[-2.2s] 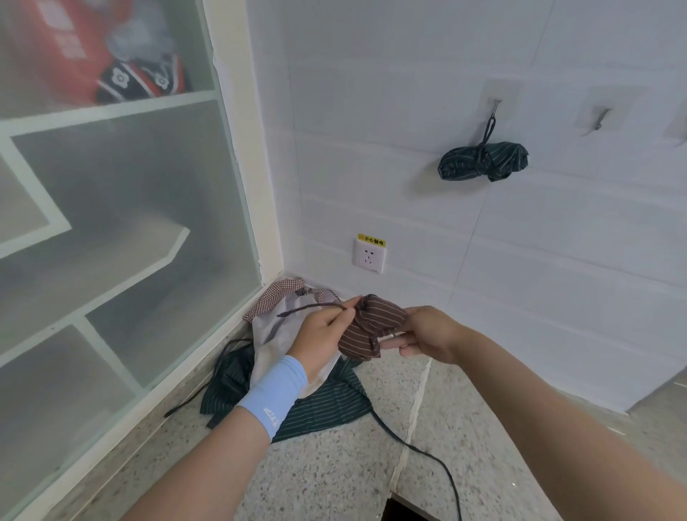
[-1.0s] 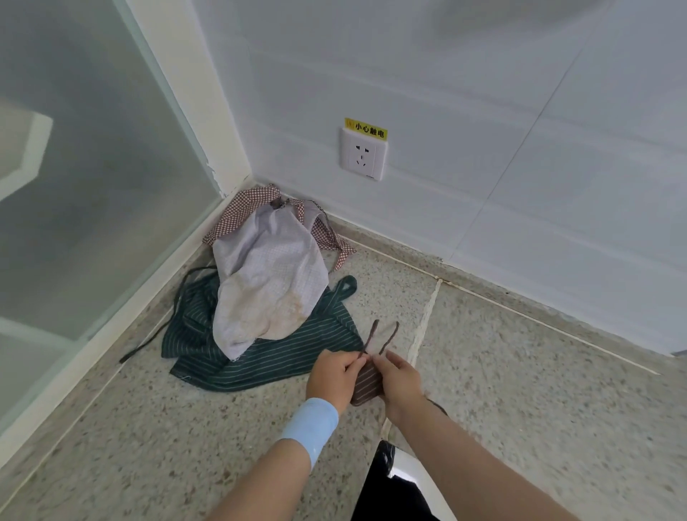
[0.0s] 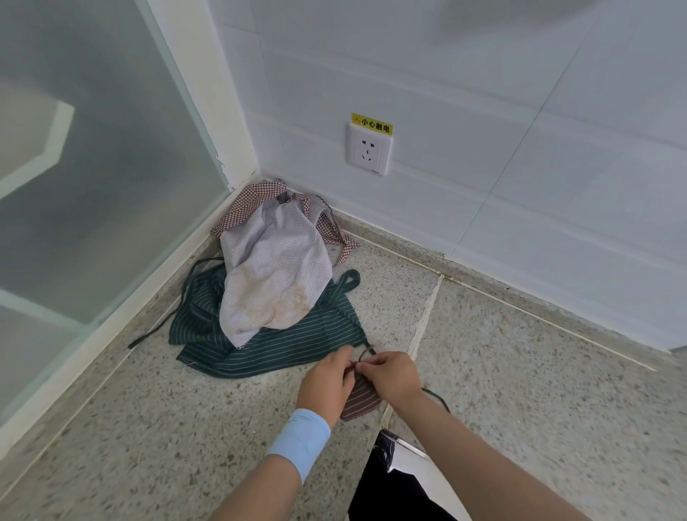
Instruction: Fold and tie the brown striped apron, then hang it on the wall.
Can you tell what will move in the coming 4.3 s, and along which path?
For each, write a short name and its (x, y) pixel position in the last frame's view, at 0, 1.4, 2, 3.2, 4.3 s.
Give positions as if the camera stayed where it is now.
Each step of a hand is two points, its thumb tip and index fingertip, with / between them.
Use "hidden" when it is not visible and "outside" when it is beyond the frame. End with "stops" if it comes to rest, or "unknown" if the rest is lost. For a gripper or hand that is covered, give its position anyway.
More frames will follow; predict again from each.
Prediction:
brown striped apron: (362, 397) (369, 372) (368, 361) (377, 373) (375, 352)
left hand: (351, 369)/(354, 351) (349, 362)/(353, 377) (346, 350)/(342, 366) (371, 350)/(372, 359) (369, 349)/(373, 361)
right hand: (358, 363)/(358, 367) (375, 366)/(372, 369) (381, 348)/(385, 355) (382, 350)/(397, 358) (386, 346)/(378, 340)

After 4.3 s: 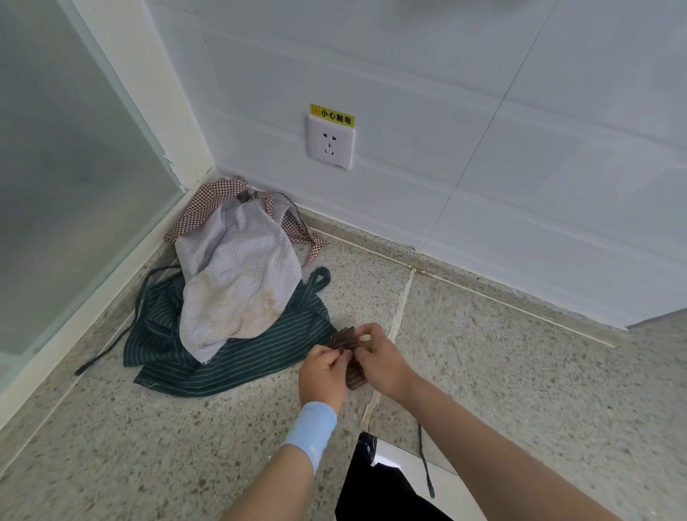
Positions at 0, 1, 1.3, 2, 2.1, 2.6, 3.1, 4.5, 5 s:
brown striped apron: (350, 356) (352, 390) (357, 391) (349, 392) (350, 392) (344, 383) (348, 384) (352, 382) (380, 344)
left hand: (344, 353)/(348, 365) (356, 374)/(353, 379) (354, 377)/(358, 371) (350, 398)/(351, 399) (353, 394)/(353, 401) (346, 391)/(350, 402) (344, 390)/(348, 399) (335, 371)/(340, 378) (386, 382)/(372, 330)
right hand: (361, 349)/(352, 343) (352, 362)/(356, 365) (363, 374)/(360, 381) (353, 396)/(348, 392) (356, 397)/(350, 399) (353, 400)/(360, 402) (358, 387)/(368, 398) (372, 374)/(364, 376) (399, 329)/(393, 346)

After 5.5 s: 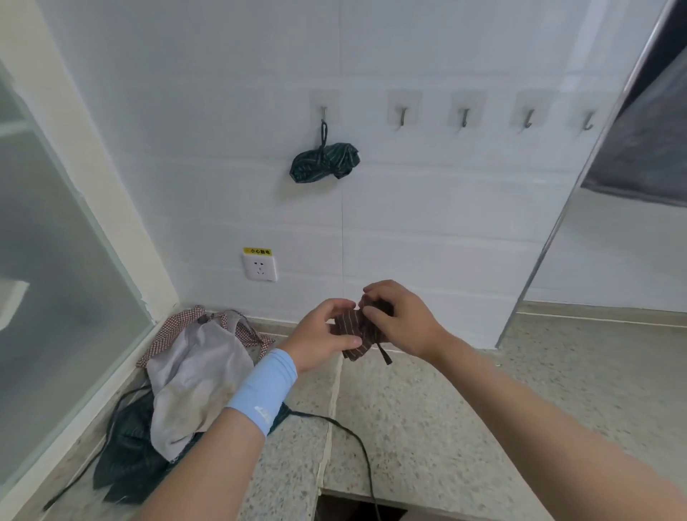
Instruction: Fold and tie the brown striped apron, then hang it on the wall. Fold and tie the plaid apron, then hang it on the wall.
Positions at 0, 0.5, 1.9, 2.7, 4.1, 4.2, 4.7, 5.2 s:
brown striped apron: (360, 327) (419, 196) (400, 158) (401, 167) stops
red plaid apron with pale lining: (198, 374) (198, 374) (198, 374) (198, 374) (231, 398) (240, 410) (248, 415) (262, 403)
left hand: (360, 344)/(356, 307) (405, 188)/(414, 171) (395, 150)/(388, 156) (214, 340)/(220, 336) (220, 454)/(227, 455) (222, 418)/(223, 426) (215, 391)/(202, 410) (249, 366)/(236, 351)
right hand: (369, 308)/(361, 307) (417, 172)/(420, 179) (407, 151)/(408, 146) (255, 335)/(255, 331) (263, 440)/(263, 448) (267, 426)/(256, 438) (244, 375)/(245, 381) (271, 356)/(274, 358)

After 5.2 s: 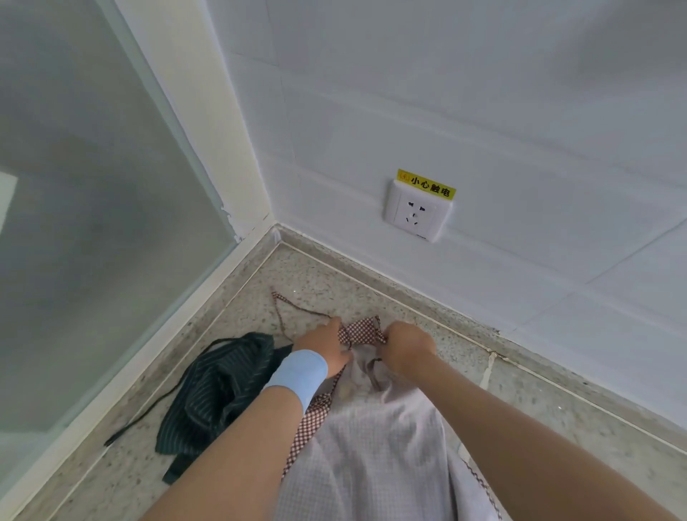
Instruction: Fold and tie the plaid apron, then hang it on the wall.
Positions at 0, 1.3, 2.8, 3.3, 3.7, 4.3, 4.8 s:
red plaid apron with pale lining: (370, 440) hidden outside outside (335, 515) (338, 466) (329, 471)

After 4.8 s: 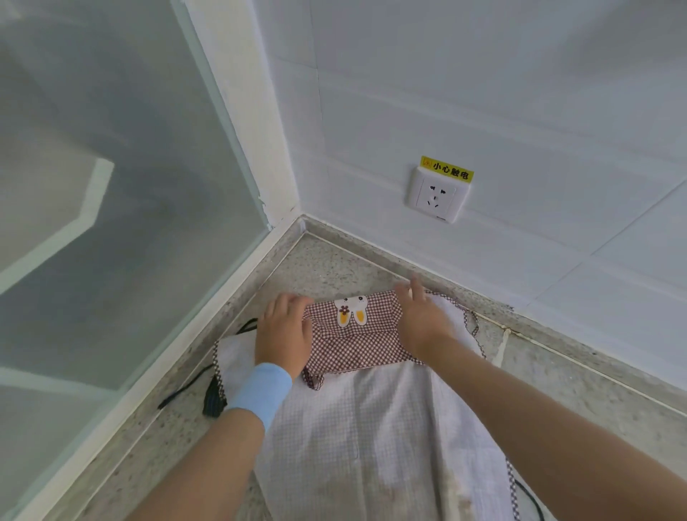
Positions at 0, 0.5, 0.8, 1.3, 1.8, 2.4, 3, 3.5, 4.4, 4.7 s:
red plaid apron with pale lining: (370, 408) (365, 429) (375, 447) (381, 450) (385, 441) (376, 443) (380, 493) (424, 452) (412, 409) (410, 411)
left hand: (304, 322)/(308, 307) (324, 481)/(330, 465) (298, 501)/(295, 515) outside/(355, 516) (334, 484)/(349, 478) (290, 485)/(289, 491) (316, 511)/(311, 456) (416, 499)/(402, 444) (310, 351)/(303, 364) (323, 295)/(322, 302)
right hand: (417, 325)/(399, 284) (381, 502)/(369, 456) outside/(367, 499) outside (367, 501)/(379, 494) outside (300, 477)/(304, 483) (416, 514)/(411, 481) (298, 396)/(306, 327) (381, 304)/(374, 318)

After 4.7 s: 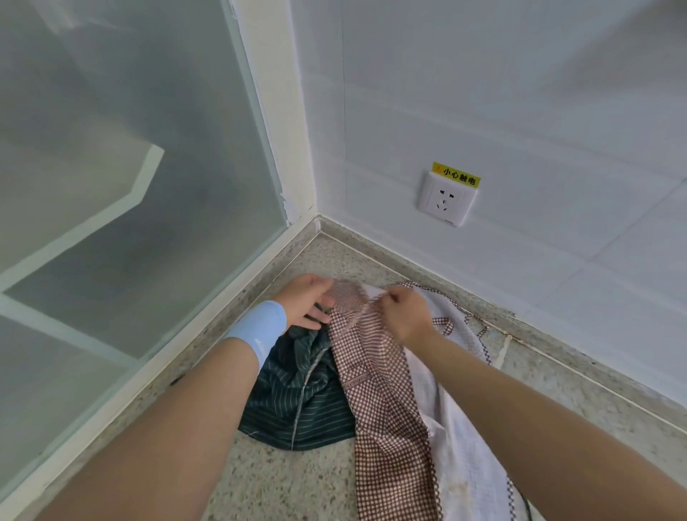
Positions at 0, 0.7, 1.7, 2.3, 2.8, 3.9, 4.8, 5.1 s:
red plaid apron with pale lining: (408, 397) (410, 381) (398, 373) (403, 417) (402, 444) (398, 465) (390, 500) (376, 475)
left hand: (334, 283)/(332, 291) (342, 322)/(352, 302) (319, 287)/(320, 263) (379, 489)/(381, 457) outside outside/(383, 498) (432, 489)/(412, 470) outside/(341, 501)
right hand: (388, 297)/(380, 309) (397, 343)/(386, 341) (392, 331)/(388, 305) (418, 466)/(434, 426) (452, 498)/(442, 506) outside/(478, 501) outside outside/(387, 502)

